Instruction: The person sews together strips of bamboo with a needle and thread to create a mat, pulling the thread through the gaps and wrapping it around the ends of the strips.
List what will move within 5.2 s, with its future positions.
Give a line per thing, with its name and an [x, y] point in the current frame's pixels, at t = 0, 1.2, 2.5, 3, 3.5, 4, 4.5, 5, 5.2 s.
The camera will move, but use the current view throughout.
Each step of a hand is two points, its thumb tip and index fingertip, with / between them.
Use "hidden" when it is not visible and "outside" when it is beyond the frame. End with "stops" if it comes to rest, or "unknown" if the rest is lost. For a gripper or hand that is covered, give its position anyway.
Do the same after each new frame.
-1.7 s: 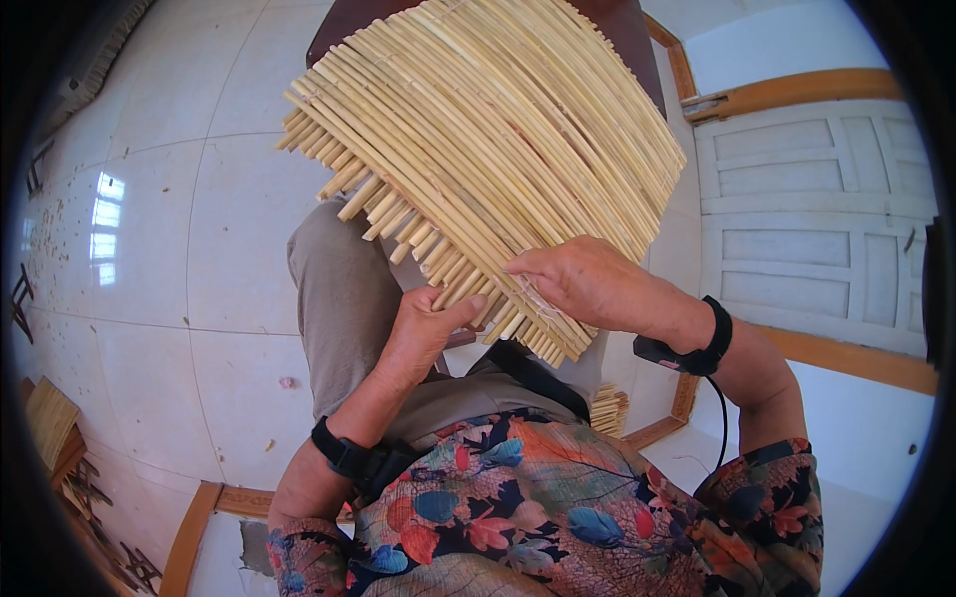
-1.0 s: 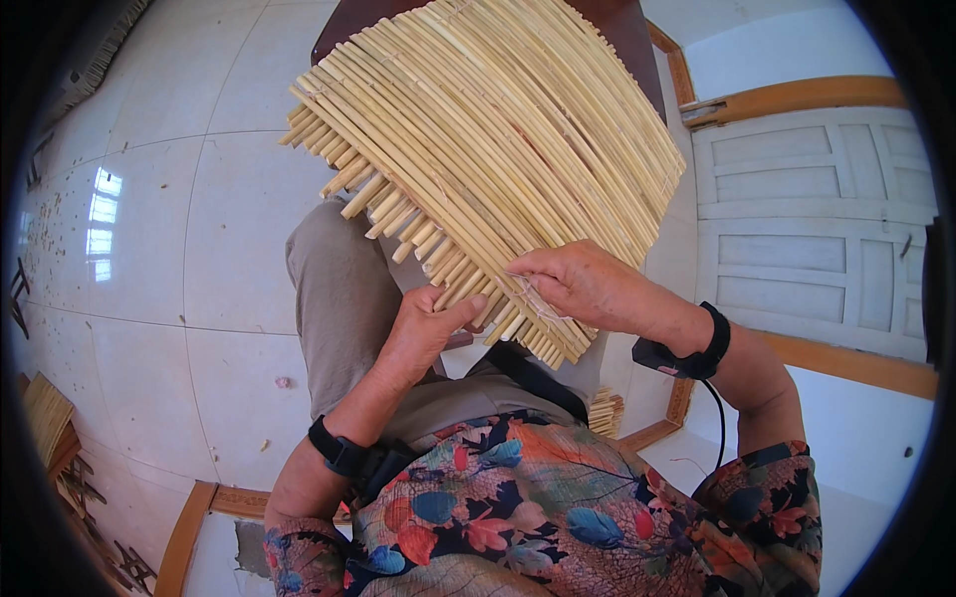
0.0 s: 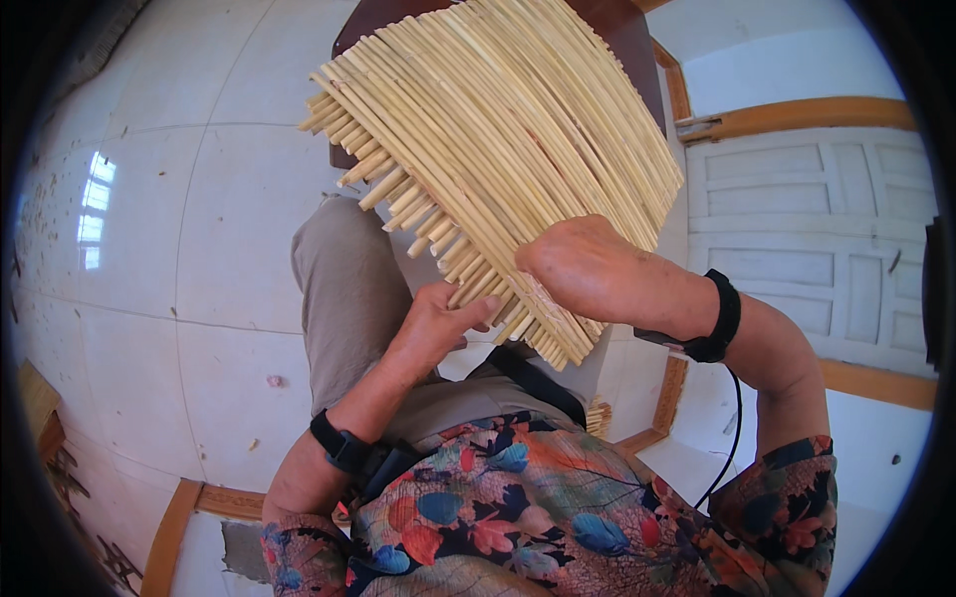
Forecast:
bamboo strip mat: [505, 161] [501, 155] [428, 221] outside [395, 516] [341, 355] [323, 346] [333, 361] [325, 353]
needle with pale thread: [533, 290] hidden [589, 305] hidden hidden hidden hidden hidden hidden
left hand: [490, 297]/[489, 298] [499, 299]/[498, 313] [412, 353]/[435, 319] [407, 571]/outside [300, 465]/[283, 454] [329, 351]/[316, 295] [335, 389]/[330, 360] [338, 432]/[344, 398] [343, 439]/[344, 403]
right hand: [551, 276]/[550, 272] [549, 279]/[545, 273] [582, 394]/[597, 388] [686, 562]/[712, 542] [598, 510]/[604, 487] [468, 372]/[461, 347] [420, 414]/[413, 399] [414, 398]/[401, 387] [409, 396]/[399, 393]

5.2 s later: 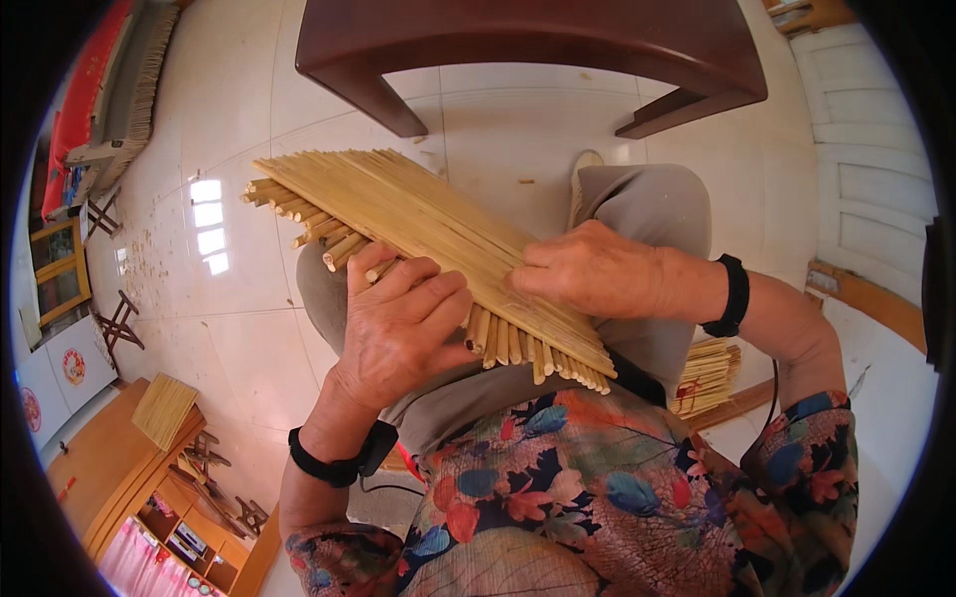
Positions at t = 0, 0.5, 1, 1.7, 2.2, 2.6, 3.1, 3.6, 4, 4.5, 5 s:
bamboo strip mat: [436, 243] [426, 245] [424, 245] [485, 220] [494, 219] [501, 206] [469, 201] [471, 187] [469, 187] [486, 172] [478, 172]
left hand: [465, 349]/[462, 299] [481, 362]/[464, 308] [489, 363]/[461, 310] [565, 229]/[520, 201] [535, 179]/[515, 179] [375, 179]/[376, 168] [422, 268]/[417, 257] [476, 263]/[459, 229] [506, 223]/[461, 158] [518, 235]/[485, 183] [541, 278]/[511, 209]
right hand: [545, 287]/[533, 283] [550, 291]/[538, 291] [550, 298]/[543, 294] [596, 218]/[588, 213] [595, 202]/[575, 201] [585, 213]/[567, 202] [583, 187]/[560, 181] [577, 191]/[551, 183] [560, 167]/[536, 160] [567, 176]/[546, 166] [562, 169]/[543, 168]

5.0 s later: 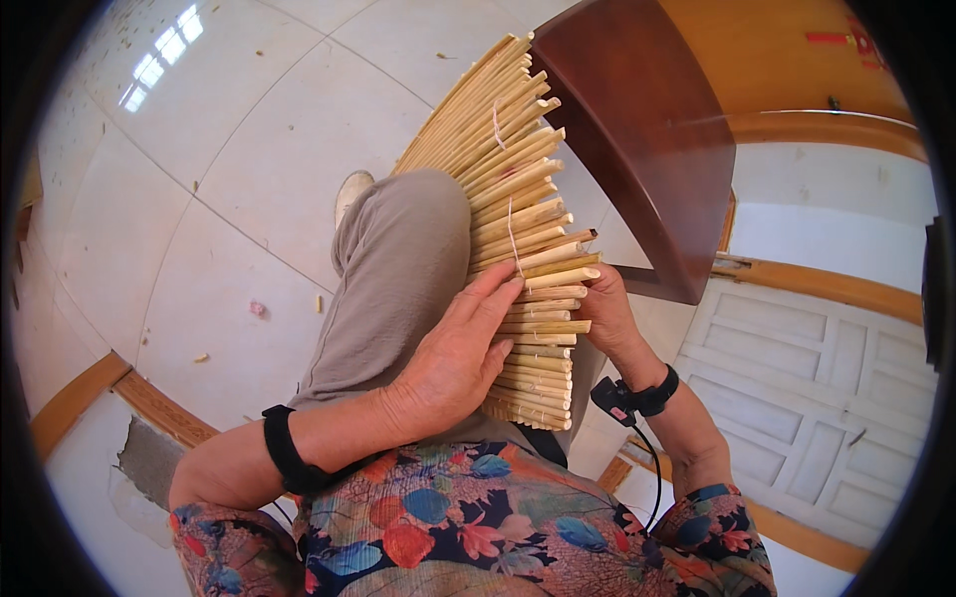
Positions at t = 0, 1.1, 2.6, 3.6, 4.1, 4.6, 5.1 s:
bamboo strip mat: [505, 231] [478, 255] [491, 252] [483, 249] [473, 243] [467, 244] [457, 263]
needle with pale thread: hidden hidden hidden [491, 326] [481, 332] [502, 338] [632, 375]
left hand: [502, 344]/[522, 280] [534, 277]/[563, 256] [457, 336]/[497, 336] [426, 303]/[450, 288] [421, 308]/[447, 299] [419, 320]/[453, 304] [391, 312]/[432, 299]
right hand: [561, 276]/[541, 263] [544, 307]/[519, 282] [506, 343]/[497, 334] [516, 338]/[506, 327] [510, 341]/[502, 333] [541, 351]/[538, 350] [746, 364]/[738, 332]

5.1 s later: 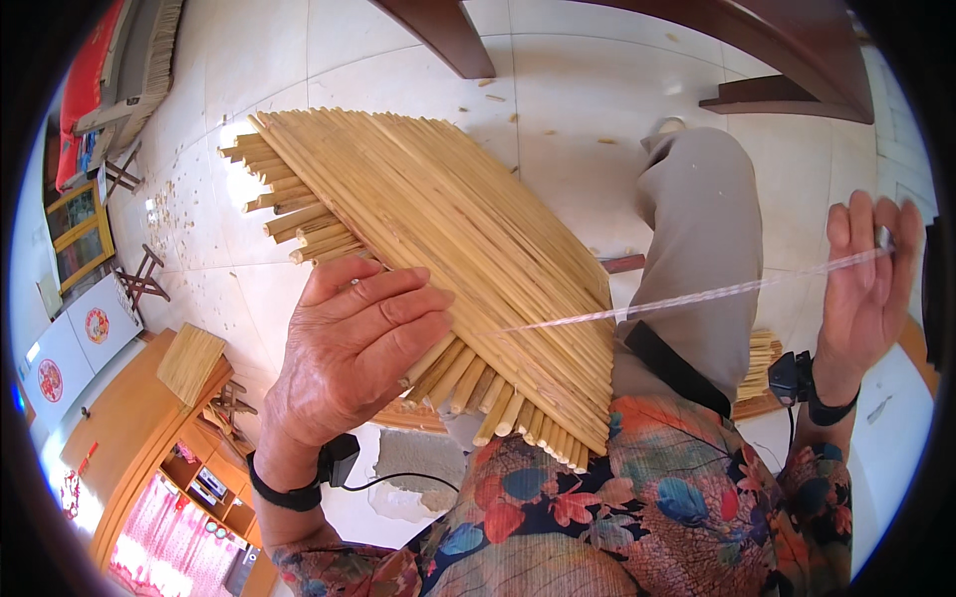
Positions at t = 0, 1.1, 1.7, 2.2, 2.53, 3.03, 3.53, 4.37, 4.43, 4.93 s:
bamboo strip mat: [456, 261] [451, 259] [449, 251] [441, 250] [438, 253] [435, 254] stops
needle with pale thread: [747, 287] [572, 343] [535, 290] [512, 330] [509, 333] [517, 335] [515, 335] [497, 345] [497, 345] [484, 329]
left hand: [411, 342]/[434, 318] [423, 358]/[475, 321] [440, 382]/[486, 361] [436, 378]/[474, 361] [436, 384]/[473, 366] unknown
right hand: [913, 259]/[893, 198] [611, 381]/[592, 388] [535, 282]/[529, 286] [530, 331]/[495, 326] [534, 330]/[497, 335] [527, 331]/[493, 330] [525, 325]/[490, 331] [565, 332]/[538, 325] [565, 341]/[548, 329] [534, 327]/[528, 317]

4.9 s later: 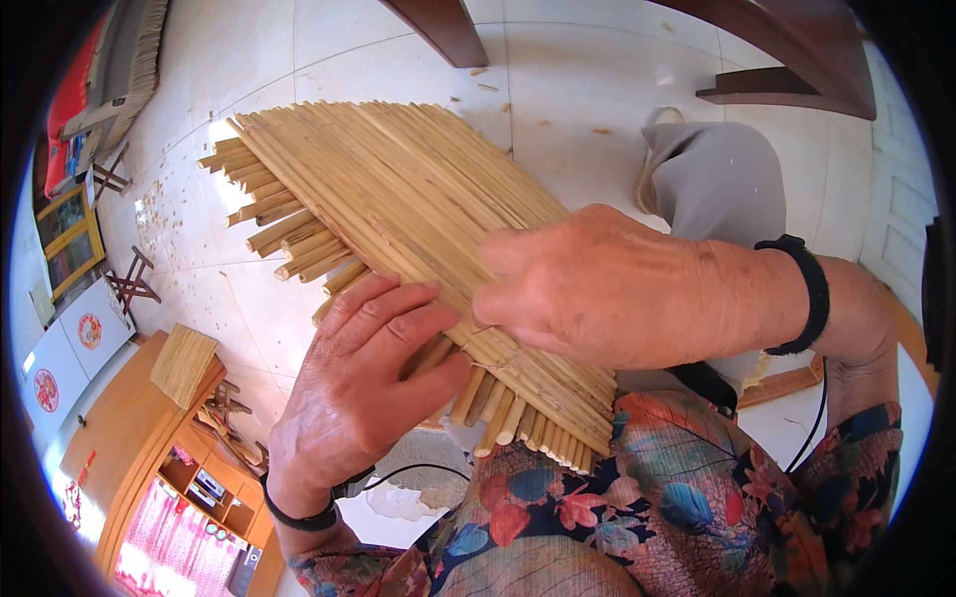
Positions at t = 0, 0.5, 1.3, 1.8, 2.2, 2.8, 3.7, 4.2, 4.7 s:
bamboo strip mat: [426, 251] [426, 247] [429, 247] [424, 251] [427, 266] [394, 318] [392, 354] stops
needle with pale thread: [485, 328] [479, 348] [483, 350] [476, 347] [518, 325] [481, 402] [455, 449] [454, 456] [463, 426]
left hand: [430, 381]/[452, 364] [431, 377]/[445, 359] [430, 378]/[444, 360] [430, 369]/[439, 346] [396, 369]/[405, 364] [398, 424]/[400, 436] [408, 430]/[409, 441] [405, 433]/[404, 444] [402, 442]/[403, 450]
right hand: [541, 325]/[533, 315] [513, 332]/[519, 320] [519, 324]/[510, 326] [500, 328]/[500, 317] [534, 347]/[508, 272] [523, 422]/[460, 382] [480, 437]/[468, 435] [489, 439]/[477, 436] [476, 423]/[470, 411]

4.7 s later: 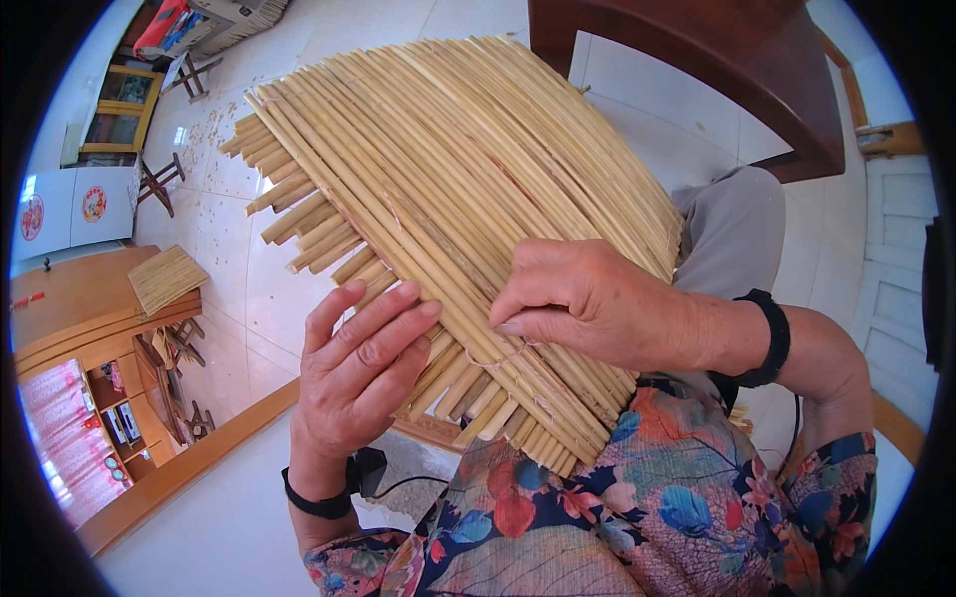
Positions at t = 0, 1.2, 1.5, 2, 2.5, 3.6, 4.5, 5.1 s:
bamboo strip mat: [466, 231] [462, 233] [461, 232] [462, 233] [478, 217] [547, 202] [547, 242] [552, 237]
needle with pale thread: [499, 336] [499, 334] [499, 333] [496, 333] [515, 316] hidden hidden hidden
left hand: [416, 352]/[418, 355] [422, 348]/[420, 353] [422, 348]/[420, 353] [421, 348]/[419, 349] [440, 323]/[442, 320] [558, 202]/[530, 176] [549, 247]/[530, 222] [549, 236]/[530, 212]
right hand: [518, 328]/[509, 323] [508, 322]/[502, 313] [508, 322]/[503, 312] [502, 322]/[498, 315] [532, 291]/[528, 289] [639, 190]/[622, 184] [636, 241]/[620, 225] [641, 235]/[617, 221]

